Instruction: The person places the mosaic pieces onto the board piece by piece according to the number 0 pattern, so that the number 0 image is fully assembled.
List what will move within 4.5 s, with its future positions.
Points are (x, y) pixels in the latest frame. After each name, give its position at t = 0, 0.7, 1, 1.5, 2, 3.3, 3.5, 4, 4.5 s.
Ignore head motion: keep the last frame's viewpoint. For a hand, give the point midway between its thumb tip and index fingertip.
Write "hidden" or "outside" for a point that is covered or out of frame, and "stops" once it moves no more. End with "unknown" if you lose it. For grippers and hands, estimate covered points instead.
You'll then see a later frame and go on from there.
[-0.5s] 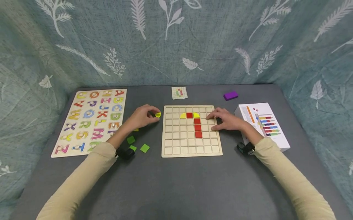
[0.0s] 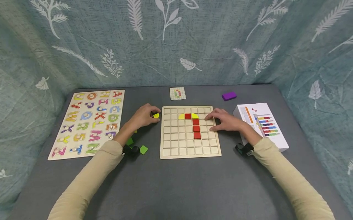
yellow quarter-circle mosaic piece: (157, 116) (166, 115) (180, 126) (193, 137) (199, 141) stops
left hand: (154, 116) (162, 117) (175, 126) (187, 139) (193, 141) stops

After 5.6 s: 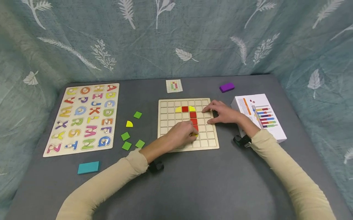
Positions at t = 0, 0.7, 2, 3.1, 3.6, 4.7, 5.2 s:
left hand: (188, 136) (187, 138) (141, 135) (130, 111) (132, 111) (133, 115) (133, 115)

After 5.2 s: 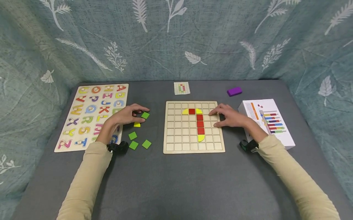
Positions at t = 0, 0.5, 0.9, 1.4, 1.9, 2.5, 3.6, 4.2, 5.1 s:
green square mosaic piece: (145, 115) (145, 115) (145, 115) (146, 115) (146, 116) (191, 136) (194, 138) stops
left hand: (141, 116) (142, 116) (142, 116) (142, 116) (143, 117) (186, 138) (189, 140) (188, 141) (157, 138)

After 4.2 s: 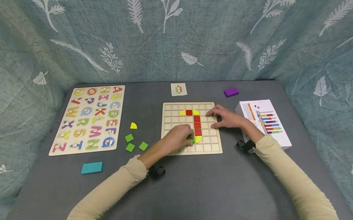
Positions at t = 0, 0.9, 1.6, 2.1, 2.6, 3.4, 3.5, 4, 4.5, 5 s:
left hand: (186, 142) (154, 139) (123, 137) (125, 127) (127, 121) (129, 124) (129, 124) stops

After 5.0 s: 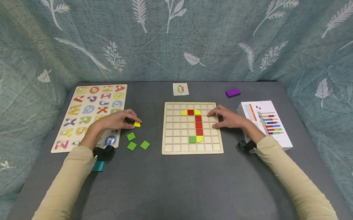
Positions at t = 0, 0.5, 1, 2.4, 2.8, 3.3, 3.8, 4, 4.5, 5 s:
yellow quarter-circle mosaic piece: (137, 125) (138, 122) (136, 121) (170, 128) (178, 135) (186, 140) stops
left hand: (133, 125) (134, 124) (134, 122) (165, 131) (174, 137) (177, 141) (177, 141) (176, 140) (180, 141) (150, 132)

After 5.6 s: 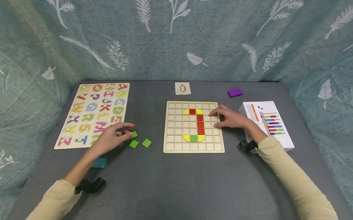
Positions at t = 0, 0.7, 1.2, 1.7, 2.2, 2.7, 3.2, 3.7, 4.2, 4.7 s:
green square mosaic piece: (133, 134) (133, 134) (133, 134) (134, 134) (133, 134) (134, 134) (141, 126) (184, 119) (186, 118) (187, 118)
left hand: (128, 130) (129, 127) (128, 129) (130, 132) (130, 135) (131, 135) (138, 127) (178, 120) (181, 119) (181, 118)

